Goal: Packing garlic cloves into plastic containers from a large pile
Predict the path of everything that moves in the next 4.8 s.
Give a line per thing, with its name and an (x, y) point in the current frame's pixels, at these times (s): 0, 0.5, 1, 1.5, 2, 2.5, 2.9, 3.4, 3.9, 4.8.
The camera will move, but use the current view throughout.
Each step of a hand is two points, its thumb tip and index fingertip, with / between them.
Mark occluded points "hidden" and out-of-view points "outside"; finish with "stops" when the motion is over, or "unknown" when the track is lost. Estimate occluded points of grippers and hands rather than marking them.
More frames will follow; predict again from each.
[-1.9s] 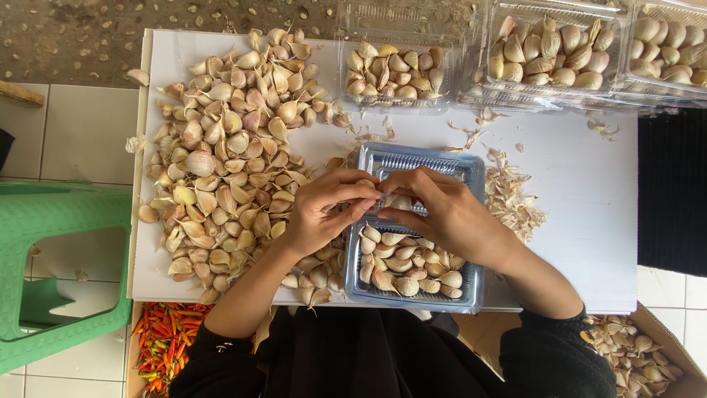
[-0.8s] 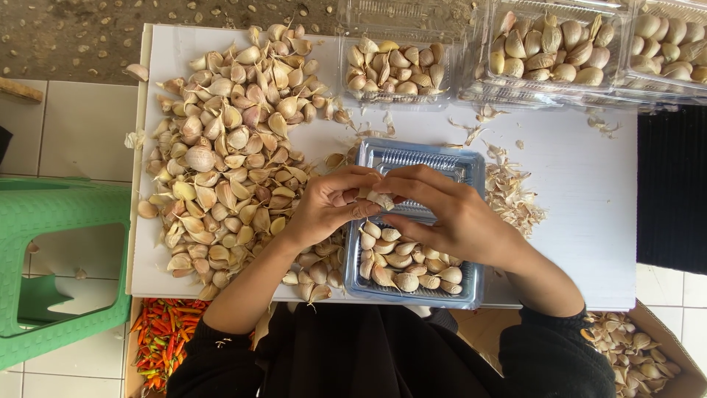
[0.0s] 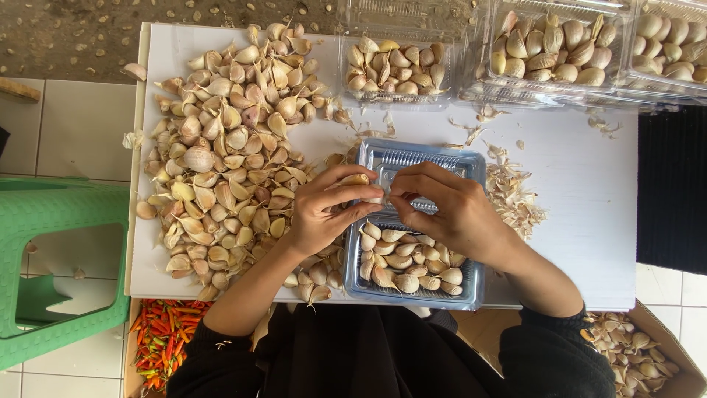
plump pale garlic clove: (374, 198) (373, 199) (370, 198) (370, 197) (370, 200) (368, 206) (372, 202) (372, 207) (375, 215) (374, 205)
left hand: (377, 206)/(379, 193) (374, 208)/(377, 192) (368, 204)/(369, 187) (370, 200)/(372, 181) (367, 203)/(370, 187) (368, 208)/(373, 198) (368, 205)/(371, 192) (370, 209)/(371, 198) (375, 227)/(374, 216) (377, 221)/(383, 186)
right hand: (392, 199)/(388, 191) (390, 203)/(385, 195) (388, 203)/(380, 197) (377, 203)/(380, 189) (377, 203)/(384, 201) (388, 210)/(385, 211) (387, 207)/(382, 203) (385, 211)/(379, 204) (394, 204)/(388, 197) (405, 191)/(402, 183)

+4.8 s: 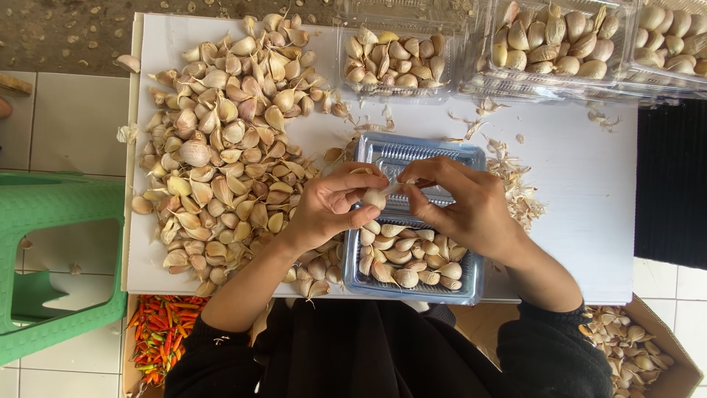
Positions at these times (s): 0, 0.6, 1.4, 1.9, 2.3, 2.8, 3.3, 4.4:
plump pale garlic clove: (374, 199) (371, 201) (372, 182) (379, 194) (397, 215) (394, 253) hidden (385, 249)
yellowish garlic clove: (360, 172) (362, 177) (361, 178) (360, 179) (370, 179) (365, 178) (368, 183) (371, 186)
left hand: (377, 215)/(383, 180) (367, 216)/(380, 189) (361, 190)/(379, 167) (369, 193)/(378, 148) (369, 195)/(385, 156) (368, 187)/(377, 162) (373, 193)/(379, 171) (375, 197)/(382, 174)
right hand: (406, 185)/(403, 177) (448, 152)/(454, 144) (499, 142)/(512, 158) (387, 206)/(373, 185) (399, 225)/(388, 205) (397, 257)/(398, 258) (375, 265)/(381, 261) (399, 239)/(385, 238)

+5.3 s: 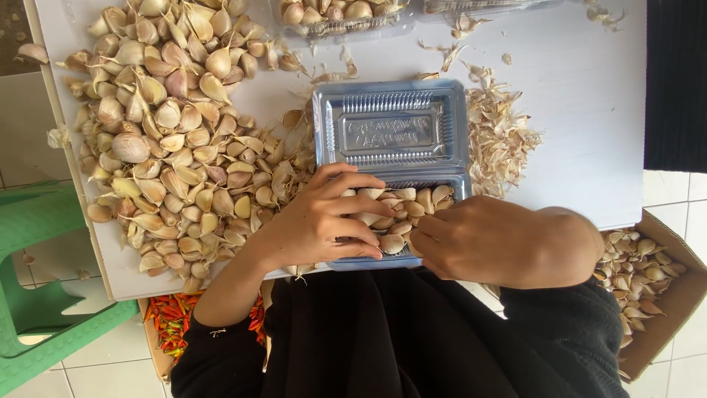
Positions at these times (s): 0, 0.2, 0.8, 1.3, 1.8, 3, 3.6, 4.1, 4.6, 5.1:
slender white garlic clove: hidden hidden hidden hidden hidden hidden hidden (251, 90) (212, 94) (287, 131)
left hand: (384, 256)/(380, 244) (382, 262)/(375, 244) (374, 252)/(383, 242) (378, 243)/(390, 225) (351, 226)/(360, 227) (275, 120)/(275, 101) (265, 113)/(258, 91) (257, 100)/(248, 91) (225, 104)/(194, 81) (296, 142)/(295, 121)
right hand: (427, 255)/(444, 254) (453, 245)/(439, 251) (436, 248)/(429, 251) (427, 198)/(446, 182) (453, 180)/(450, 193) (312, 105)/(269, 71) (286, 100)/(276, 91) (263, 105)/(233, 80) (272, 103)/(275, 97) (309, 156)/(283, 132)

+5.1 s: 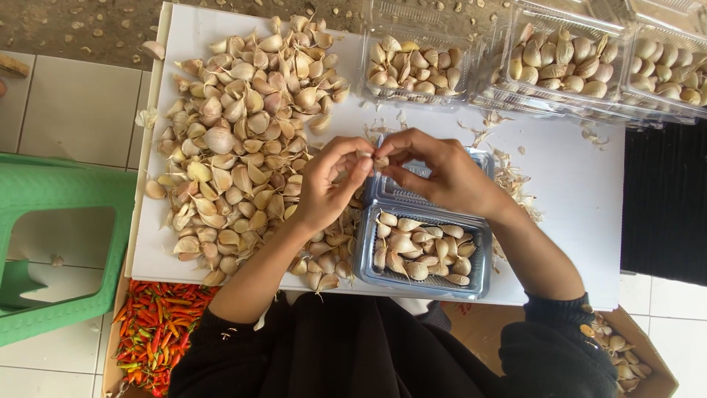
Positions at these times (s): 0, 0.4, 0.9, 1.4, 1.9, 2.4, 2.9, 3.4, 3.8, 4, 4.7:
slender white garlic clove: (363, 156) (381, 165) (384, 167) (388, 169) hidden hidden hidden (380, 181) (373, 175) (370, 172) (377, 174)
small brownish garlic clove: (381, 163) (396, 173) (398, 183) (397, 184) (397, 185) (397, 186) (395, 190) (392, 183) (391, 187) (382, 176) (395, 177)
left hand: (367, 166)/(373, 150) (387, 180)/(392, 153) (389, 186)/(397, 171) (388, 189)/(397, 174) (393, 200)/(394, 183) (394, 202)/(397, 193) (384, 195)/(388, 187) (385, 193)/(397, 174) (383, 189)/(395, 178) (376, 175)/(385, 164) (387, 186)/(393, 170)
right hand: (386, 176)/(376, 152) (407, 179)/(395, 163) (409, 179)/(403, 172) (404, 186)/(403, 175) (403, 189)/(404, 174) (417, 187)/(412, 186) (411, 189)/(403, 183) (410, 183)/(398, 183) (414, 184)/(402, 184) (419, 189)/(407, 187) (477, 161)/(488, 153)

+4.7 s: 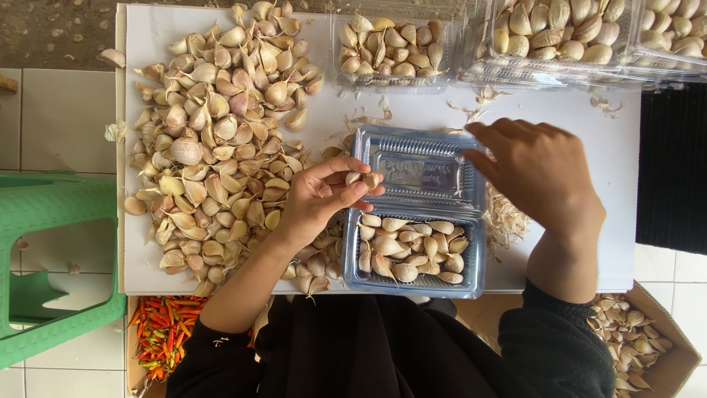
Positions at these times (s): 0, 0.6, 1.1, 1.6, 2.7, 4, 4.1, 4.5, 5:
slender white garlic clove: (352, 178) (364, 181) (369, 183) (374, 190) (364, 184) (364, 190) (365, 189) (365, 190) (376, 202)
small brownish garlic clove: (372, 180) (386, 176) hidden hidden hidden hidden hidden hidden hidden
left hand: (364, 191)/(370, 172) (362, 191)/(379, 164) (364, 190)/(379, 166) (367, 197)/(376, 181) (360, 192)/(363, 176) (360, 195)/(362, 177) (359, 194)/(363, 176) (361, 195)/(363, 177) (372, 212)/(373, 193)
right hand: (464, 153)/(476, 143) (390, 181)/(377, 172) (382, 178)/(377, 170) (387, 183)/(386, 183) (492, 136)/(489, 130) (423, 231)/(425, 234) (427, 228)/(422, 232) (425, 225)/(422, 231) (404, 231)/(397, 195)

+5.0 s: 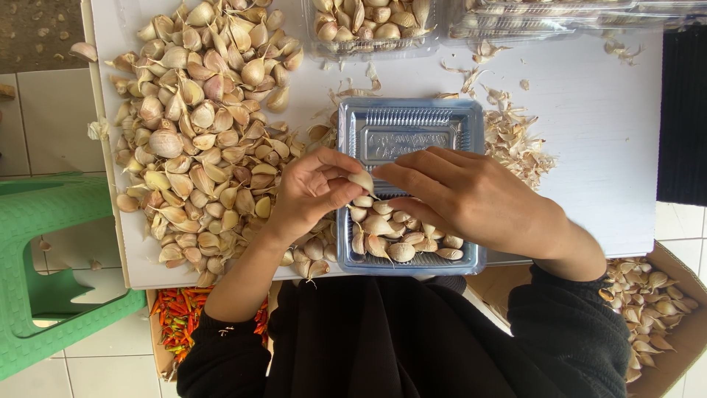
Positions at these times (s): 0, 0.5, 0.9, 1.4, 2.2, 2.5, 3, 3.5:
slender white garlic clove: (361, 180) (389, 214) hidden hidden hidden hidden hidden hidden
clear plastic clamshell container: (411, 189) (411, 189) (411, 189) (411, 189) (411, 189) (411, 189) (410, 204) (411, 223)
left hand: (357, 192)/(357, 171) (386, 228)/(381, 213) (392, 266)/(384, 251) (383, 241)/(379, 234) (329, 150)/(338, 110) (335, 149)/(341, 108) (342, 165)/(343, 159) (337, 180)/(339, 192)
right hand: (390, 210)/(378, 172) (418, 222)/(400, 220) (457, 253)/(433, 258) (468, 247)/(443, 251) (482, 101)/(472, 91) (473, 112)/(467, 95) (532, 154)/(489, 141) (516, 229)/(455, 177)

